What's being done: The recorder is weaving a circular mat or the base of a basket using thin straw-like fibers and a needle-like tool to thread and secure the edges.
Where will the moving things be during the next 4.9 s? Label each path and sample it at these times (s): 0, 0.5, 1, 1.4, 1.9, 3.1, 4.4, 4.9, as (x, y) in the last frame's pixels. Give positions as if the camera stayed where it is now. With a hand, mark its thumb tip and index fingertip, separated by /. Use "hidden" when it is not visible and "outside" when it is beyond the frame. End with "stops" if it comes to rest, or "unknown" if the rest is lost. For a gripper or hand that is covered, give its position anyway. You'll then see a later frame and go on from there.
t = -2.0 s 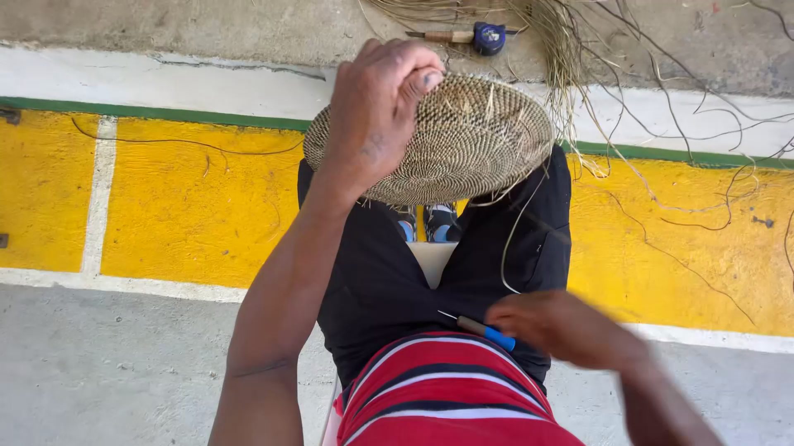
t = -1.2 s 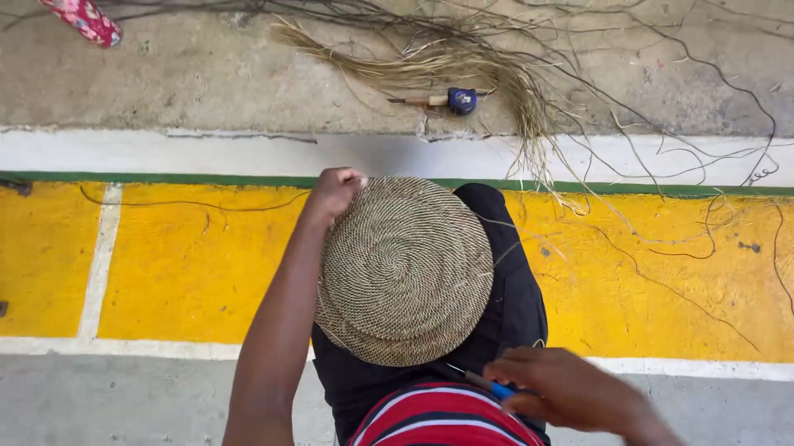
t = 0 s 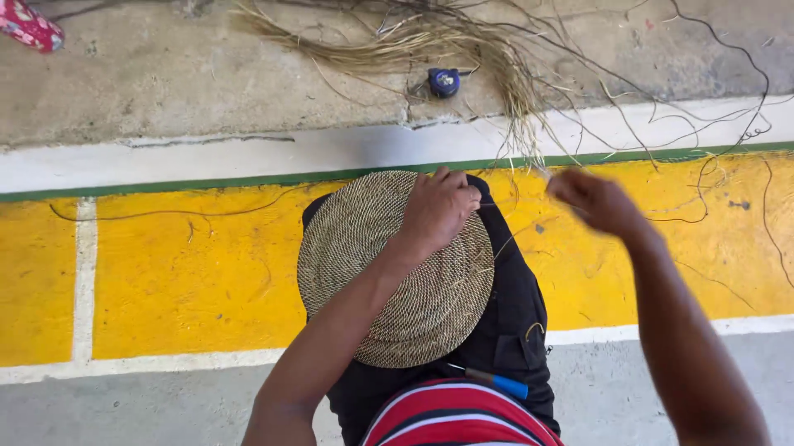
wooden-handled knife: (548, 175) (480, 209) (548, 182) (484, 229) (482, 235) (560, 264) (473, 201) (472, 211)
pale weaving fiber strand: (496, 204) (543, 207) (465, 146) (411, 185) (355, 206) (423, 292) (428, 216) (432, 203)
left hand: (476, 208)/(475, 202) (468, 206)/(467, 204) (441, 184)/(446, 187) (440, 189)/(444, 187) (423, 202)/(430, 198) (309, 161)/(278, 132) (448, 228)/(446, 219) (446, 219)/(459, 235)
right hand: (556, 190)/(555, 184) (475, 222)/(484, 210) (544, 190)/(553, 200) (457, 228)/(461, 220) (454, 243)/(457, 244) (527, 279)/(527, 288) (484, 211)/(479, 190) (483, 224)/(475, 189)

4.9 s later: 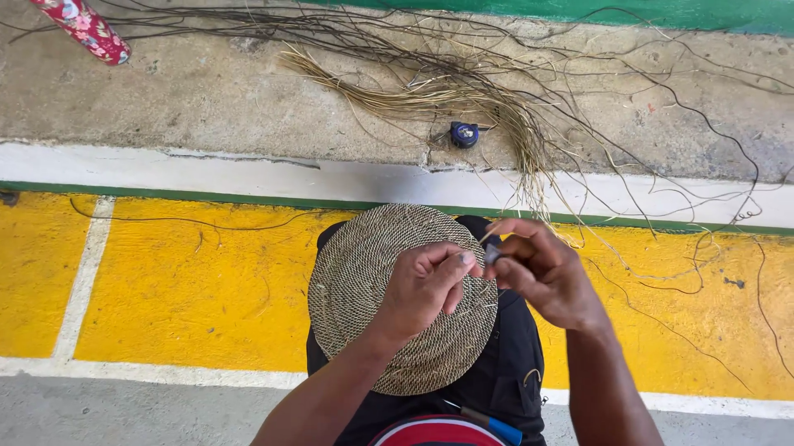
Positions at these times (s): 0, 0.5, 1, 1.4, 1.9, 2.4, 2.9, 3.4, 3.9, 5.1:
round woven mat: (402, 300) (402, 300) (402, 300) (402, 300) (402, 300) (402, 300) (402, 300) (402, 300) (402, 300) (421, 262)
wooden-handled knife: (494, 253) (491, 258) (494, 256) (539, 230) (453, 291) (456, 214) (394, 127) (408, 134) stops
pale weaving fiber strand: (483, 244) (486, 268) (487, 268) (475, 263) (457, 269) (408, 226) (399, 222) (479, 180) hidden (551, 258)
left hand: (468, 257)/(477, 274) (478, 275)/(488, 296) (477, 278)/(488, 303) (460, 279)/(471, 301) (456, 276)/(452, 285) (402, 275)/(412, 290) (380, 266)/(393, 271) (455, 224)/(445, 197) (339, 183)/(336, 189) (441, 215)/(446, 205)
right hand: (500, 267)/(496, 232) (505, 269)/(504, 247) (513, 267)/(507, 250) (557, 237)/(551, 223) (475, 279)/(465, 268) (478, 222)/(477, 206) (396, 139)/(397, 139) (490, 227)/(488, 237) (703, 254)/(695, 257) (477, 236)/(486, 231)

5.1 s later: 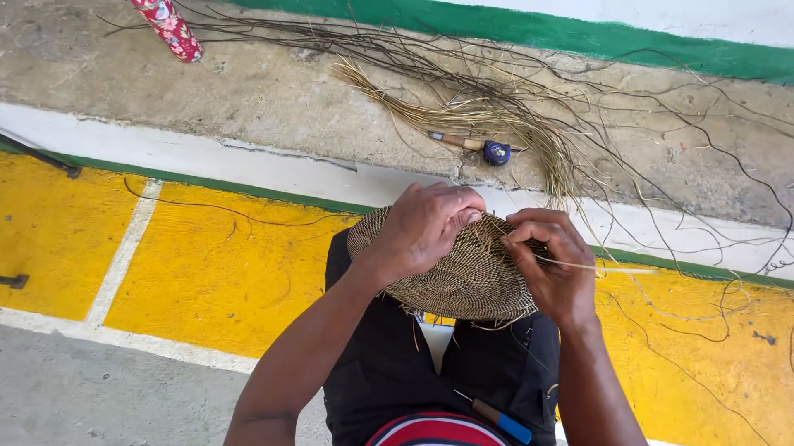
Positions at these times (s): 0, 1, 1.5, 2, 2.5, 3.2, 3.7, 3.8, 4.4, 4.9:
round woven mat: (449, 264) (447, 272) (448, 276) (450, 290) (450, 292) (450, 283) (452, 274) stops
pale weaving fiber strand: (577, 265) (582, 276) (585, 280) (611, 340) (496, 267) (497, 228) (507, 225) (510, 224) (523, 220) (617, 143)
left hand: (476, 217)/(481, 209) (482, 234)/(484, 229) (480, 249)/(486, 235) (482, 275)/(476, 254) (482, 287)/(478, 275) (470, 275)/(490, 255) (470, 272)/(492, 248) (472, 267)/(490, 248) (480, 238)/(498, 227) (486, 231)/(503, 225)
right hand: (507, 240)/(517, 235) (500, 246)/(511, 237) (499, 255)/(511, 248) (523, 267)/(519, 255) (506, 248)/(500, 247) (500, 168)/(522, 186) unknown

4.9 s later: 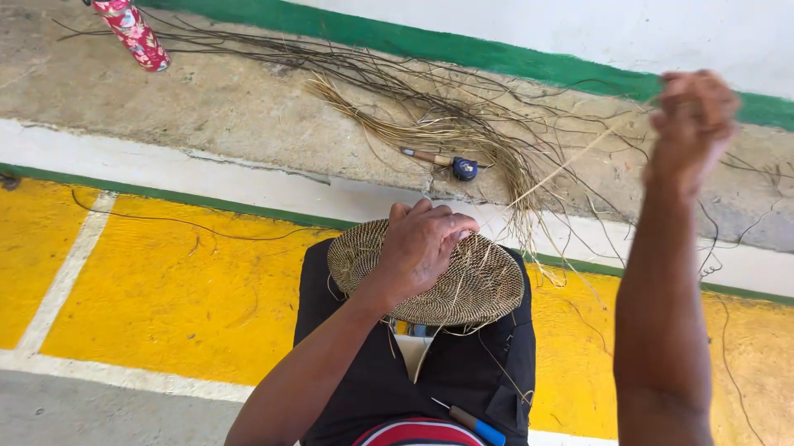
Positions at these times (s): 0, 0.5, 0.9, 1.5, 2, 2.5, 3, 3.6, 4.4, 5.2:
round woven mat: (427, 273) (426, 280) (426, 279) (425, 279) (427, 280) (431, 278) (434, 276) (429, 276) (438, 274) (440, 264)
pale weaving fiber strand: (571, 161) (519, 194) (497, 211) (496, 215) (476, 242) (478, 185) (496, 178) (460, 323) (482, 342) (510, 218)
left hand: (461, 235)/(477, 229) (459, 244)/(472, 237) (456, 249)/(478, 233) (455, 249)/(477, 230) (455, 256)/(472, 244) (455, 259)/(466, 247) (456, 258)/(471, 247) (451, 265)/(473, 254) (462, 263)/(480, 253) (464, 237)/(474, 217)
right hand: (680, 82)/(677, 87) (678, 209)/(676, 207) (489, 259)/(498, 254) (483, 253)/(489, 249) (475, 218)/(488, 235) (498, 106)/(509, 145) (539, 75)/(524, 103) (463, 237)/(458, 239) (462, 207)/(467, 219) unknown

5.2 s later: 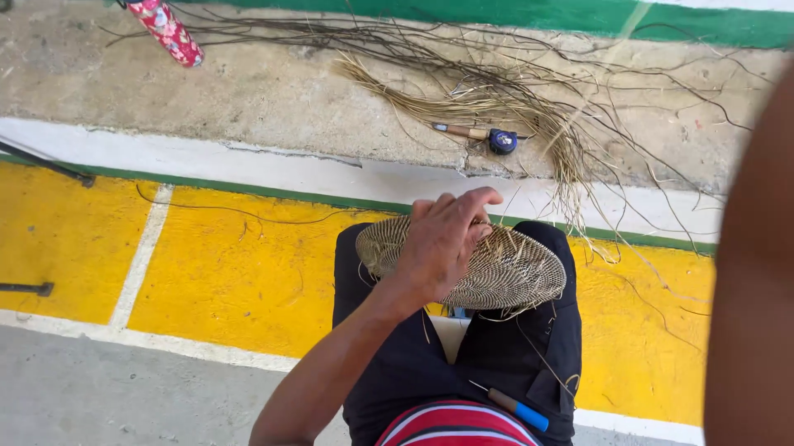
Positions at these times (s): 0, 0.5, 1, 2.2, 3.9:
round woven mat: (462, 263) (457, 259) (453, 261) (443, 265) (454, 257)
pale weaving fiber strand: (539, 211) (561, 108) (558, 160) (495, 336) hidden
left hand: (487, 232)/(498, 209) (482, 223)/(503, 208) (475, 224)/(500, 205) (479, 245)/(504, 228) (492, 223)/(502, 210)

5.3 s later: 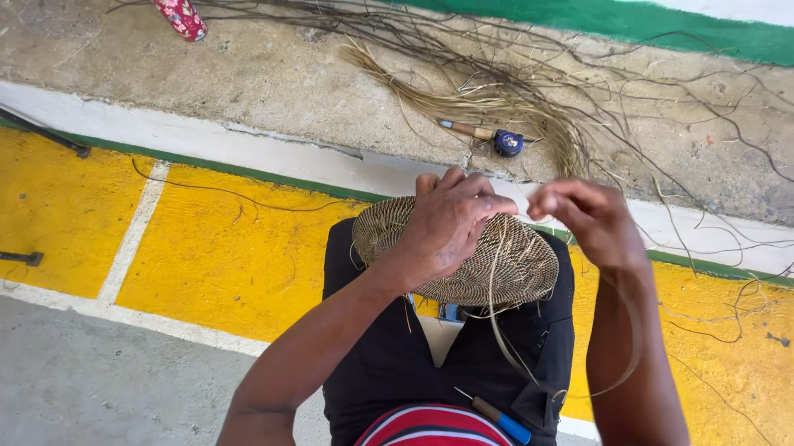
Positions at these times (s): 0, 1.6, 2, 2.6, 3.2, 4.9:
round woven mat: (455, 250) (460, 252) (459, 242) (451, 241) (454, 248) (460, 229)
pale weaving fiber strand: (499, 334) hidden (569, 98) (561, 127) (477, 312) hidden
left hand: (489, 221)/(516, 212) (498, 205)/(512, 194) (495, 193)/(508, 184) (493, 200)/(506, 185) (479, 221)/(509, 206) (492, 186)/(500, 175)

